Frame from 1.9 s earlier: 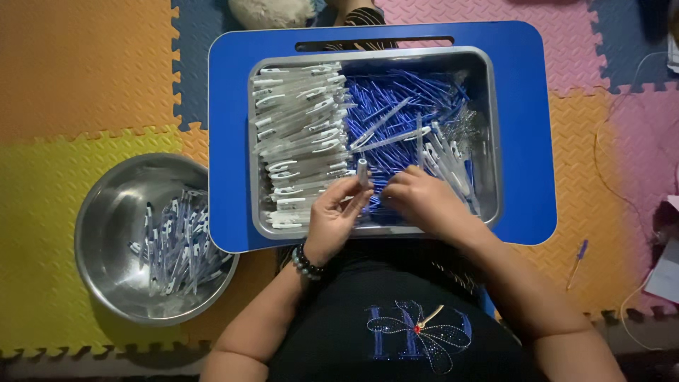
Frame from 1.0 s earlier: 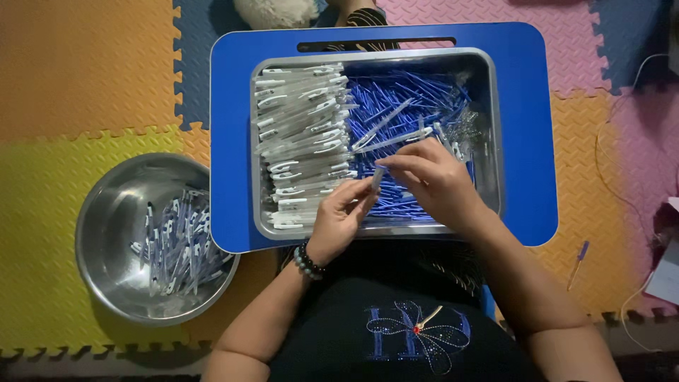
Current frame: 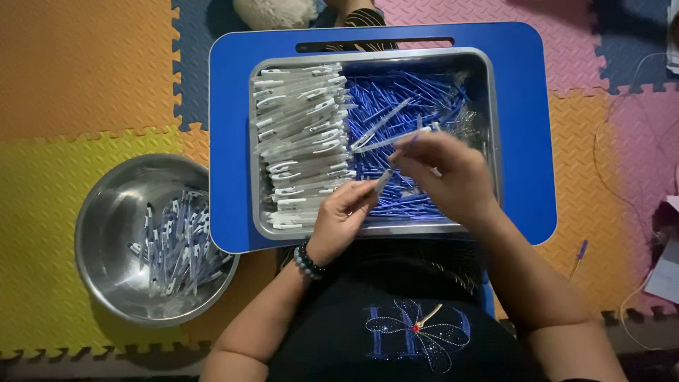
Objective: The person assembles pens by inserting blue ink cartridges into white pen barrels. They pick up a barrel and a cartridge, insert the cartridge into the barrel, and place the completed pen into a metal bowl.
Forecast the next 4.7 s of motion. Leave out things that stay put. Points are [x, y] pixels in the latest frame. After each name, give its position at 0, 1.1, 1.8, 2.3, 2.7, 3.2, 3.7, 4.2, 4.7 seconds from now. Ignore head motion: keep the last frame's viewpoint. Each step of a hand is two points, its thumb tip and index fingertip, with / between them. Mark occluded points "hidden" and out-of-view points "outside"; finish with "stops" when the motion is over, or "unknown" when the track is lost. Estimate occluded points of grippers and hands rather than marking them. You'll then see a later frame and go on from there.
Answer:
blue ink cartridge: [413, 139] hidden [426, 135] [411, 154] [419, 150] [409, 158] [398, 169] [392, 177] [389, 182]
right hand: [403, 161]/[400, 139] [420, 170]/[414, 162] [417, 162]/[424, 121] [413, 160]/[415, 134] [417, 157]/[423, 135] [414, 158]/[414, 142] [405, 163]/[406, 156] [407, 162]/[406, 160] [409, 162]/[411, 167]

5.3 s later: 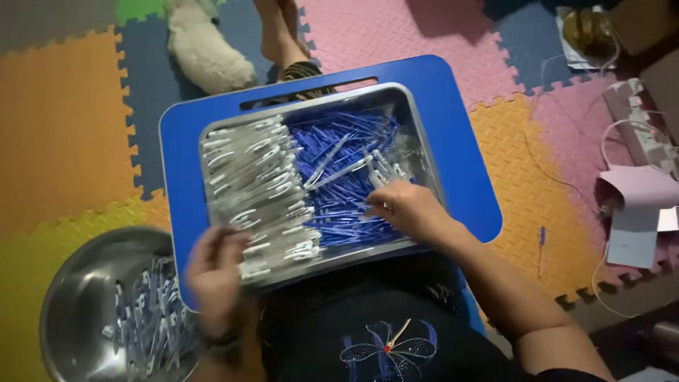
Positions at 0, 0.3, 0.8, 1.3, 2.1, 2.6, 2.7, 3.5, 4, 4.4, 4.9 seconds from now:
clear pen barrel with white clip: [179, 286] [116, 314] hidden hidden [131, 349] stops
clear pen barrel with white clip: [328, 160] [328, 160] [328, 160] [328, 160] [328, 160] [328, 160] [325, 159] [323, 167] [335, 189] [346, 209] [348, 211]
left hand: [235, 244]/[225, 226] [124, 313]/[112, 307] [141, 288]/[128, 286] [188, 250]/[174, 238] [258, 230]/[251, 217] [302, 192]/[313, 177] [305, 190]/[317, 177] [325, 192]/[325, 176] [203, 185]/[189, 169] [352, 215]/[344, 191] [353, 225]/[352, 206]
right hand: [367, 214]/[369, 206] [380, 218]/[385, 216] [380, 219]/[383, 219] [380, 219]/[384, 217] [417, 153]/[420, 155] [402, 157]/[403, 157] [404, 154]/[400, 154] [406, 159]/[403, 156] [410, 158]/[409, 157] [355, 207]/[352, 201] [352, 211]/[352, 208]

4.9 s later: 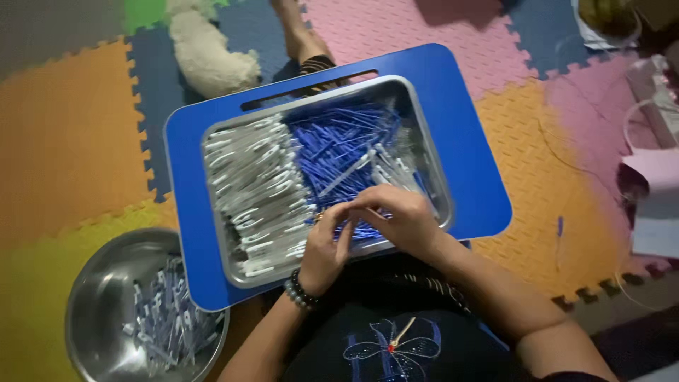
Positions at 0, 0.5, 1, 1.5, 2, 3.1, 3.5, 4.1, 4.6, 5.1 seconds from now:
clear pen barrel with white clip: [347, 209] [350, 209] [335, 208] [329, 208] [331, 208] [319, 214] [305, 208] [327, 207] [334, 210] [337, 210]
left hand: [354, 222]/[353, 203] [351, 223]/[350, 204] [341, 219]/[339, 200] [338, 217]/[335, 199] [339, 217]/[336, 198] [320, 215]/[311, 194] [312, 214]/[300, 194] [335, 221]/[324, 196] [338, 221]/[337, 197] [339, 224]/[342, 198]
right hand: [351, 209]/[351, 206] [363, 203]/[359, 199] [387, 185]/[391, 179] [375, 185]/[377, 176] [372, 193]/[369, 185] [403, 129]/[404, 127] [391, 133]/[401, 130] [364, 161]/[356, 146] [355, 181]/[344, 175] [357, 188]/[356, 194]

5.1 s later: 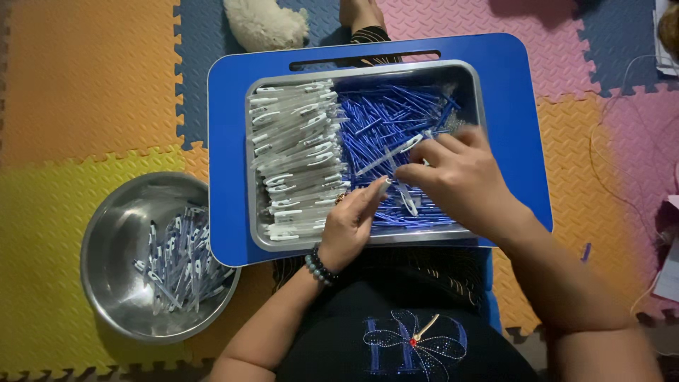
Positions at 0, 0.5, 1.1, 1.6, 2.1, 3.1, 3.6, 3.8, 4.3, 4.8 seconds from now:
clear pen barrel with white clip: [380, 190] [373, 187] [365, 183] [372, 188] [379, 191] [386, 198] [382, 199] [384, 199] [382, 200] [387, 182]
blue ink cartridge: hidden hidden hidden hidden hidden [394, 175] [392, 176] [394, 175] [393, 172] [408, 150]
left hand: [375, 204]/[385, 179] [372, 211]/[384, 189] [366, 197]/[363, 169] [372, 202]/[367, 166] [375, 211]/[375, 175] [383, 215]/[382, 186] [382, 215]/[381, 183] [382, 217]/[382, 183] [377, 212]/[386, 187] [380, 206]/[385, 189]
right hand: [408, 171]/[405, 176] [371, 195]/[363, 183] [409, 173]/[407, 160] [402, 182]/[394, 164] [402, 182]/[395, 168] [397, 195]/[387, 157] [397, 189]/[393, 146] [399, 194]/[390, 150] [397, 181]/[390, 144] [414, 140]/[416, 126]

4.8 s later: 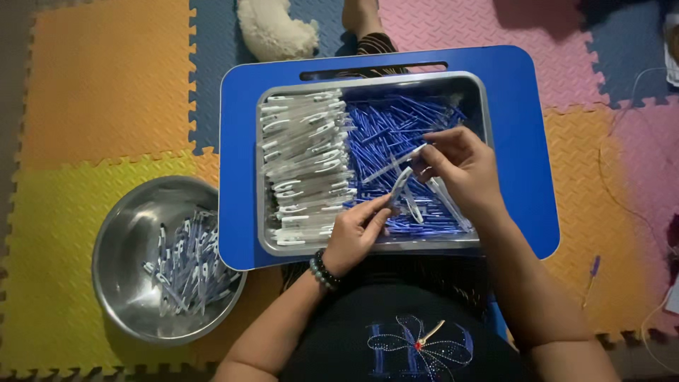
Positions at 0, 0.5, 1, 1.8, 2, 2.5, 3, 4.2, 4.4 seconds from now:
clear pen barrel with white clip: [396, 190] [395, 190] [395, 193] [396, 192] [398, 196] [260, 230] [167, 254] hidden hidden
blue ink cartridge: [417, 158] [412, 168] [405, 182] [397, 191] [398, 196] hidden hidden hidden hidden
left hand: [388, 213]/[393, 196] [387, 212]/[395, 196] [387, 211]/[395, 196] [387, 212]/[393, 197] [387, 211]/[395, 199] [298, 208]/[291, 177] [179, 263]/[166, 253] [392, 203]/[412, 201] [408, 198]/[414, 188]
right hand: [423, 149]/[425, 135] [420, 158]/[417, 154] [417, 166]/[413, 162] [416, 173]/[414, 171] [417, 175]/[412, 169] [473, 122]/[470, 112] [460, 140]/[456, 141] [452, 150]/[458, 153] [455, 152]/[459, 157]

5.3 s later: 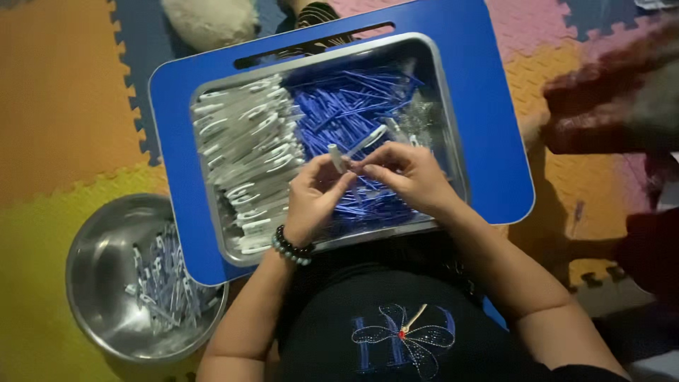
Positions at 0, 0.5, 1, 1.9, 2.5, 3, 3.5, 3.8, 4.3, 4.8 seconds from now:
clear pen barrel with white clip: [339, 162] [344, 162] [341, 162] [335, 163] [331, 162] [351, 173] [335, 162] [323, 153] [332, 162] [343, 168]
left hand: [358, 176]/[349, 157] [356, 179]/[352, 163] [353, 179]/[350, 160] [346, 174]/[345, 159] [345, 175]/[344, 157] [362, 186]/[363, 166] [346, 174]/[344, 153] [332, 167]/[331, 146] [337, 173]/[330, 144] [350, 183]/[345, 150]
right hand: [363, 172]/[360, 163] [371, 147]/[370, 146] [356, 162]/[356, 158] [354, 174]/[351, 159] [353, 179]/[351, 164] [364, 154]/[364, 141] [357, 148]/[351, 136] [361, 170]/[361, 171] [422, 154]/[415, 160] [362, 135]/[363, 116]

